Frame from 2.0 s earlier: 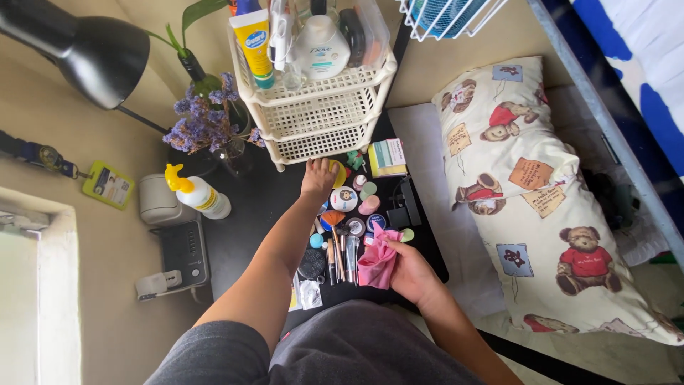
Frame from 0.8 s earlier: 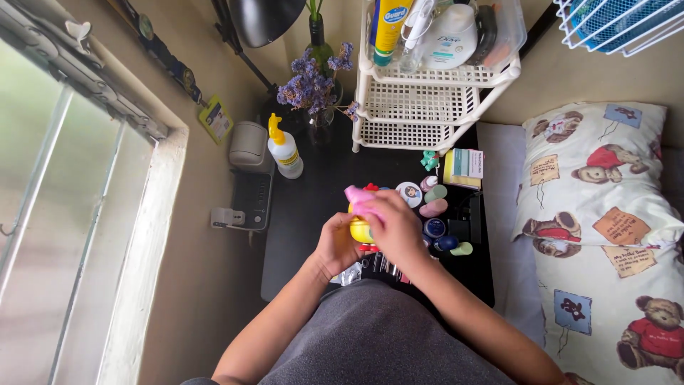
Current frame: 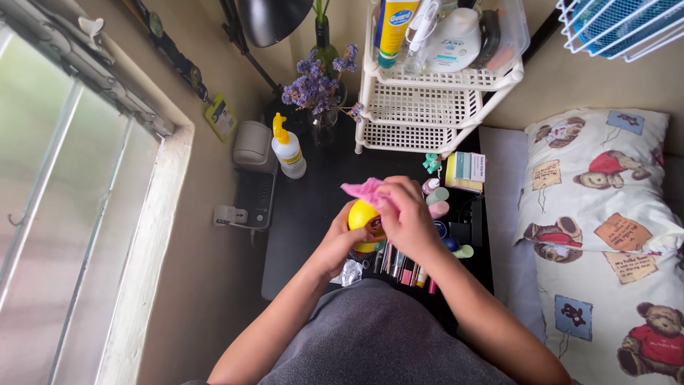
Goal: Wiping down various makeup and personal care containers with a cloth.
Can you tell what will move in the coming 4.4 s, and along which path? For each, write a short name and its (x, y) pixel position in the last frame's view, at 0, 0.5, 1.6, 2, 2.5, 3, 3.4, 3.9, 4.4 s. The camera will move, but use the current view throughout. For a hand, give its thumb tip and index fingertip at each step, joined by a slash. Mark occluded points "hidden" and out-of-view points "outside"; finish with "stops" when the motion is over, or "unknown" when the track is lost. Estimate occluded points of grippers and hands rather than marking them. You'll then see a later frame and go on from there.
pink cloth: (366, 191) (393, 209) (346, 212) (395, 197) (384, 201) (385, 199) (344, 198) (382, 225) (376, 242)
yellow chicken toy: (363, 222) (372, 226) (361, 216) (372, 212) (359, 212) (358, 216) (359, 212) (348, 201) (348, 192)
left hand: (372, 235)/(373, 207) (363, 213)/(368, 206) (353, 199)/(372, 202) (359, 196)/(377, 197) (341, 202)/(372, 202) (330, 195)/(373, 202) (339, 189)/(374, 195) (321, 187)/(358, 187) (366, 193)/(336, 174)
right hand: (381, 204)/(378, 194) (396, 200)/(387, 200) (362, 228)/(353, 217) (395, 202)/(395, 191) (387, 209)/(387, 197) (385, 202)/(385, 189) (372, 216)/(359, 202) (386, 229)/(375, 220) (381, 235)/(374, 232)

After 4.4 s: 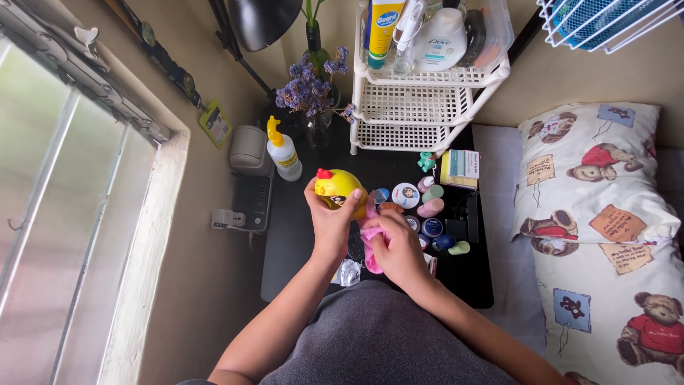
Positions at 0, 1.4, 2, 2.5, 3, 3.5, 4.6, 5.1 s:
pink cloth: (371, 241) (400, 228) (429, 136) (402, 100) (392, 96) (393, 98) (468, 268) (463, 246)
yellow chicken toy: (341, 192) (363, 193) (406, 114) (379, 89) hidden hidden hidden hidden
small teal figurine: (426, 161) (426, 161) (426, 161) (426, 161) (426, 161) (426, 161) hidden (402, 159)
left hand: (358, 193)/(328, 175) (357, 191)/(366, 183) (359, 178)/(367, 176) (331, 230)/(338, 226) (331, 235)/(334, 231) (331, 231)/(335, 228) (423, 157)/(435, 149) (396, 165)/(397, 153)
right hand: (376, 234)/(368, 231) (386, 201)/(391, 198) (414, 105)/(408, 112) (396, 70)/(393, 66) (395, 55)/(389, 56) (390, 65)/(388, 62) (479, 239)/(462, 244) (488, 231)/(473, 223)

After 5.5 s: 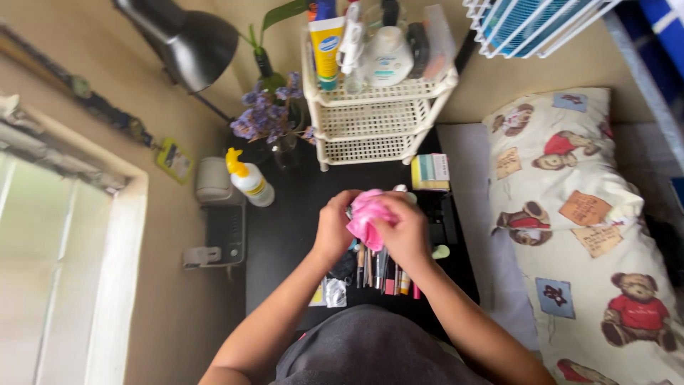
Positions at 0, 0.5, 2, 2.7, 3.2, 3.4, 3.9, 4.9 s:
pink cloth: (369, 217) (318, 247) (348, 248) (341, 250) (340, 261) (342, 276) (363, 209) (339, 139)
small teal figurine: hidden hidden (327, 223) (319, 227) (312, 232) (316, 228) (344, 178) hidden
left hand: (366, 217)/(359, 194) (323, 239)/(308, 221) (318, 230)/(330, 214) (317, 231)/(336, 227) (303, 230)/(314, 216) (303, 226)/(315, 214) (316, 223)/(328, 213) (279, 270)/(290, 265)
right hand: (375, 217)/(378, 199) (322, 243)/(309, 227) (361, 242)/(353, 230) (349, 245)/(344, 227) (337, 259)/(344, 237) (325, 259)/(334, 238) (363, 188)/(371, 181) (333, 128)/(335, 119)

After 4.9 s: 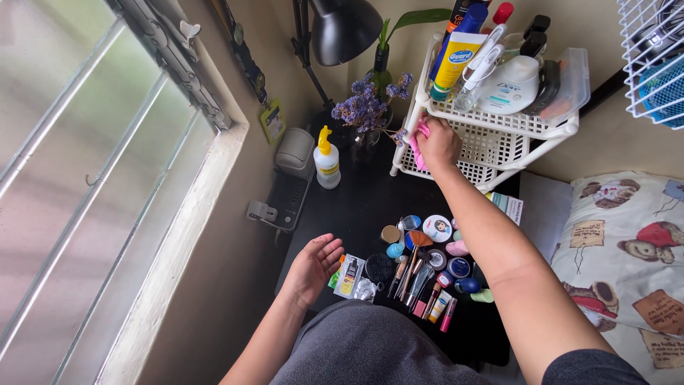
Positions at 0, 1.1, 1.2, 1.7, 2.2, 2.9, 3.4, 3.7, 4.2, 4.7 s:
pink cloth: (420, 142) (475, 266) (475, 272) (507, 289) (462, 277) (431, 285) (389, 284) (385, 280) (408, 244) (381, 245)
round black case: (379, 267) (379, 267) (379, 267) (379, 267) (379, 267) (366, 261) (379, 272) (390, 256) (391, 254) hidden
left hand: (322, 236)/(332, 237) (375, 241)/(375, 227) (373, 238)/(378, 222) (370, 259)/(373, 241) (376, 264)/(370, 236) (365, 250)/(361, 246) (373, 248)/(399, 251) (371, 236)/(398, 236) (378, 224)/(405, 228) (377, 213)/(398, 221)
right hand: (419, 130)/(424, 122) (520, 260)/(473, 252) (512, 266)/(474, 259) (515, 290)/(505, 281) (468, 280)/(462, 268) (437, 290)/(434, 275) (399, 295)/(391, 273) (396, 290)/(390, 271) (419, 264)/(410, 233) (388, 263)/(381, 237)

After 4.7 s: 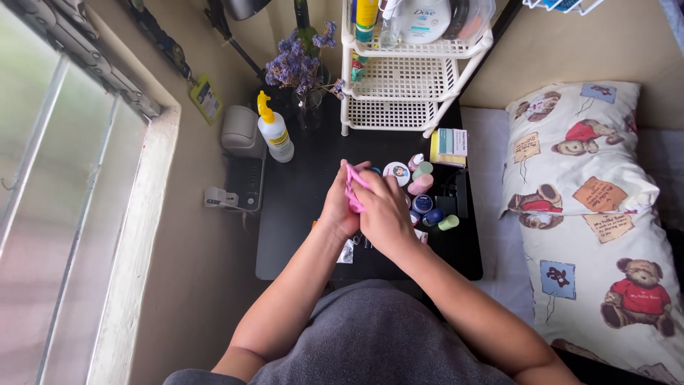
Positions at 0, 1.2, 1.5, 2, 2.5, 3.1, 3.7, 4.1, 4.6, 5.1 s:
pink cloth: (354, 188) (367, 194) (366, 217) (397, 189) (358, 191) (367, 187) (339, 199) (335, 209) (355, 186) (352, 186)
round black case: hidden hidden (378, 189) (374, 187) (373, 201) (372, 214) (362, 205) (355, 200) (343, 203) (354, 215)
left hand: (343, 164)/(365, 166) (358, 178)/(388, 178) (357, 179)/(385, 179) (403, 189)/(378, 159) (353, 170)/(378, 174) (365, 181)/(385, 181) (341, 190)/(363, 188) (325, 186)/(355, 186) (302, 178)/(353, 178) (329, 184)/(364, 187)
right hand: (365, 203)/(351, 180) (377, 200)/(368, 190) (370, 218)/(361, 207) (416, 169)/(383, 167) (375, 214)/(371, 200) (385, 203)/(376, 187) (360, 215)/(350, 201) (353, 225)/(343, 213) (370, 207)/(358, 195) (371, 208)/(354, 192)

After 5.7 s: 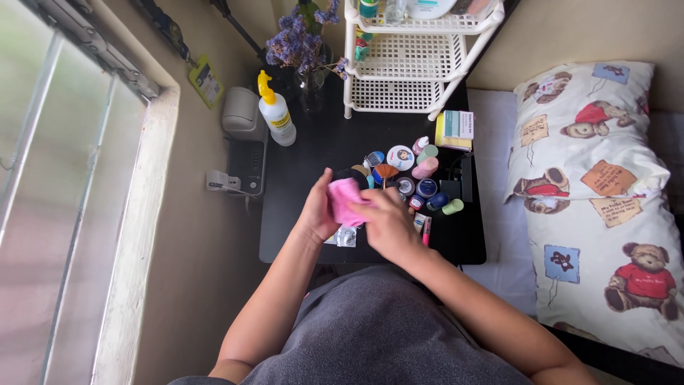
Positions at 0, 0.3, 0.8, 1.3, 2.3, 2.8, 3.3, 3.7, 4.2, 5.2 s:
pink cloth: (345, 201) (344, 190) (360, 173) (367, 171) (357, 169) (376, 167) (374, 164) (362, 169) (353, 171) (354, 176)
round black case: (348, 182) (362, 180) (357, 188) (352, 196) (356, 192) (358, 190) (358, 191) hidden hidden hidden
left hand: (328, 168)/(353, 176) (333, 170)/(357, 182) (369, 194)/(367, 188) (369, 196)/(361, 183) (369, 191)/(362, 182) (368, 193)/(362, 183) (372, 191)/(366, 177) (369, 195)/(360, 182) (364, 192)/(359, 178) (370, 194)/(365, 186)
right hand: (374, 216)/(354, 201) (366, 206)/(351, 196) (381, 191)/(373, 176) (383, 188)/(375, 178) (385, 188)/(373, 169) (389, 188)/(381, 170) (389, 185)/(380, 166) (383, 188)/(374, 171) stops

